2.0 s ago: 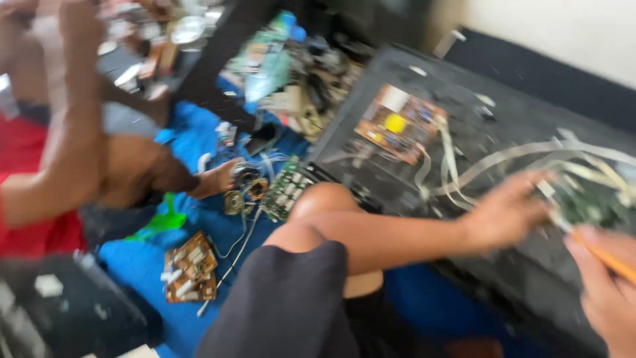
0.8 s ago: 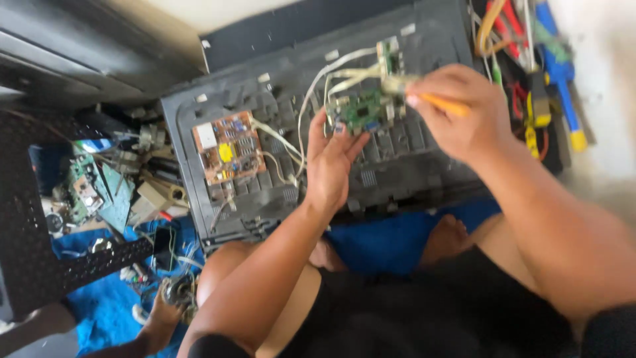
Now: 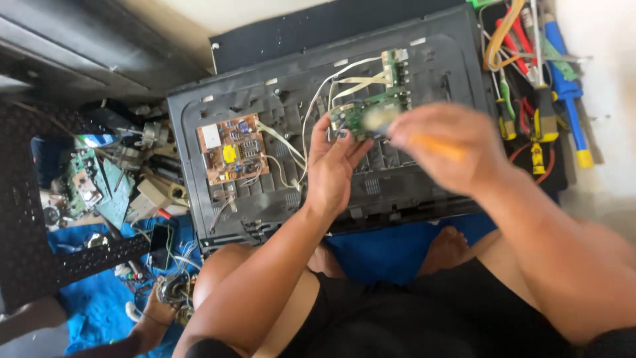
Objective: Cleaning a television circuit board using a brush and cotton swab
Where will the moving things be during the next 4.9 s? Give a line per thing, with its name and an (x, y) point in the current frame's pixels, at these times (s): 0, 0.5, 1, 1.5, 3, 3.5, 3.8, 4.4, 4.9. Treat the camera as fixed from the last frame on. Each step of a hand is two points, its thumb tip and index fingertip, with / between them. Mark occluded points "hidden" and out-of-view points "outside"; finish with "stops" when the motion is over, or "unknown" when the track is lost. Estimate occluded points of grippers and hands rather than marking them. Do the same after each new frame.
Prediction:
green circuit board: (368, 113) (374, 122) (373, 123) (369, 122) (375, 109) (366, 97) (372, 98) (365, 91) (364, 98)
orange-handled paintbrush: (415, 137) (403, 155) (415, 130) (413, 146) (430, 155) (430, 144) (407, 172) (408, 170) (447, 110)
left hand: (344, 134)/(334, 113) (354, 139)/(344, 119) (369, 153)/(346, 117) (369, 149)/(343, 117) (351, 138)/(335, 123) (356, 141)/(335, 128) (346, 136)/(328, 129) (356, 138)/(331, 106) (364, 139)/(345, 116)
right hand: (398, 142)/(394, 143) (376, 157)/(375, 150) (391, 132)/(393, 123) (389, 150)/(386, 143) (413, 139)/(410, 142) (404, 135)/(413, 136) (390, 172)/(387, 165) (375, 168)/(378, 163) (428, 99)/(429, 97)

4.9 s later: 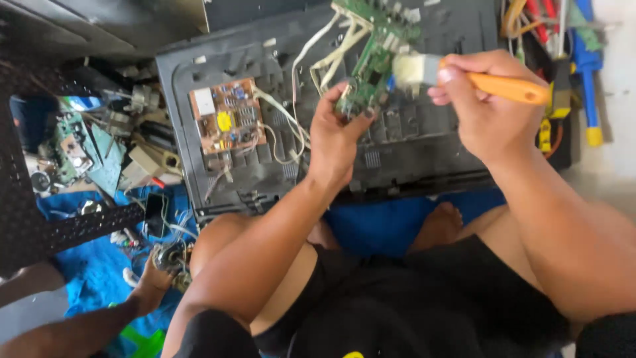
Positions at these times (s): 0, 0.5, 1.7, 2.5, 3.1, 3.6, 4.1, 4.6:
green circuit board: (375, 66) (380, 70) (389, 88) (388, 90) (387, 90) (382, 95) (375, 86) (370, 86)
orange-handled paintbrush: (469, 81) (430, 125) (496, 77) (475, 80) (516, 52) (505, 49) (549, 41) (466, 96)
left hand: (372, 111)/(353, 85) (371, 119)/(353, 91) (362, 121)/(365, 97) (368, 122)/(364, 97) (364, 124)/(359, 95) (359, 125)/(356, 99) (355, 121)/(345, 91) (350, 118)/(347, 92)
right hand: (449, 67)/(450, 65) (401, 123)/(403, 125) (467, 62)/(469, 65) (450, 64)/(445, 75) (496, 26)/(479, 51) (485, 27)/(479, 39) (531, 22)/(545, 25) (439, 87)/(446, 88)

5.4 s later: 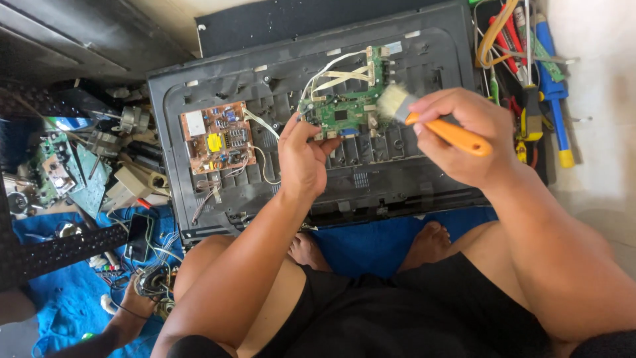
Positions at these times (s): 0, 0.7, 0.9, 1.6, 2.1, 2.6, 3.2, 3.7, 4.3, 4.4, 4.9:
green circuit board: (346, 112) (351, 114) (352, 110) (319, 121) (323, 118) (324, 125) (325, 124) (333, 123) (322, 114) (317, 109) (318, 109)
orange-handled paintbrush: (434, 125) (428, 119) (424, 116) (424, 110) (392, 159) (417, 122) (392, 168) (403, 144) (412, 152) (412, 151) (420, 129)
left hand: (317, 132)/(315, 117) (337, 125)/(335, 87) (355, 122)/(340, 86) (275, 108)/(328, 101) (278, 106)/(338, 105) (284, 114)/(328, 95) (282, 113)/(335, 102) (293, 115)/(311, 104) (292, 107)/(336, 96) (289, 104)/(330, 95) (298, 107)/(295, 88)
right hand: (414, 126)/(424, 127) (405, 123)/(416, 119) (404, 121)/(413, 116) (412, 100)/(418, 103) (371, 163)/(377, 156) (402, 117)/(401, 121) (374, 172)/(379, 173) (384, 140)/(390, 139) (391, 151)/(397, 147) (398, 145)/(400, 143) (405, 122)/(413, 125)

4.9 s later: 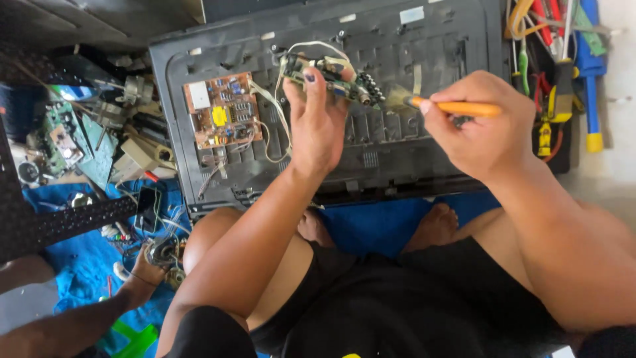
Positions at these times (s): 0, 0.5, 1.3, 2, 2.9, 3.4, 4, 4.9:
green circuit board: (331, 81) (323, 84) (334, 81) (343, 82) (375, 98) (367, 101) (372, 111) (365, 89)
orange-handled paintbrush: (444, 105) (424, 116) (437, 121) (524, 77) (481, 99) (503, 88) (478, 66) (461, 109)
left hand: (309, 77)/(306, 56) (342, 87)/(308, 78) (356, 89)/(316, 73) (373, 93)/(319, 38) (393, 127)/(360, 62) (400, 134)/(362, 73) (394, 146)/(373, 87) (381, 123)/(350, 75)
right hand: (427, 97)/(436, 100) (407, 113)/(415, 112) (418, 112)/(425, 112) (513, 66)/(530, 63) (470, 85)/(472, 91) (493, 77)/(500, 79) (477, 54)/(468, 66) (446, 110)/(448, 106)

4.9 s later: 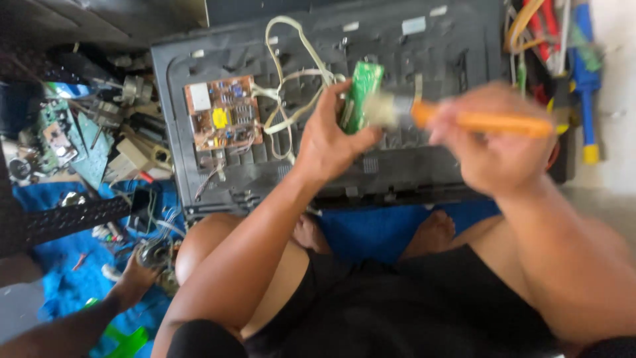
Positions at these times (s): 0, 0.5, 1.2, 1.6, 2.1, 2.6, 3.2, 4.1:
green circuit board: (362, 97) (358, 95) (344, 104) (326, 95) (316, 90) (330, 95) (334, 94) (335, 106)
orange-handled paintbrush: (455, 118) (502, 67) (442, 144) (440, 153) (415, 150) (393, 177) (406, 165) (394, 146)
left hand: (377, 131)/(348, 83) (375, 116)/(349, 80) (353, 101)/(341, 88) (318, 80)/(304, 69) (303, 79)/(297, 76) (304, 86)/(347, 78) (327, 98)/(348, 82) (310, 97)/(346, 73)
right hand: (441, 119)/(443, 115) (495, 60)/(512, 69) (421, 136)/(433, 138) (417, 147)/(424, 153) (399, 152)/(408, 145) (376, 184)/(382, 172) (390, 169)/(389, 168) (377, 146)/(385, 153)

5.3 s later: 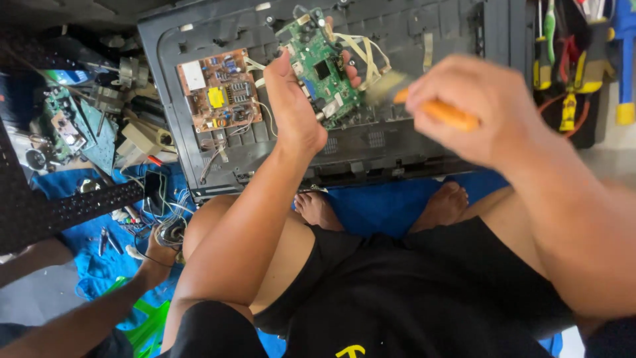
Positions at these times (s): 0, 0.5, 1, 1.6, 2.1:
green circuit board: (322, 73) (305, 69) (299, 65) (302, 66) (306, 65)
orange-handled paintbrush: (421, 103) (432, 89) (413, 114) (422, 106) (379, 162)
left hand: (285, 57)/(335, 42) (254, 52)/(296, 27) (249, 59)/(286, 27) (255, 58)/(296, 35) (257, 54)/(300, 34)
right hand: (416, 112)/(410, 105) (423, 83)/(427, 91) (396, 111)/(406, 107) (421, 113)/(420, 115) (397, 183)/(375, 155)

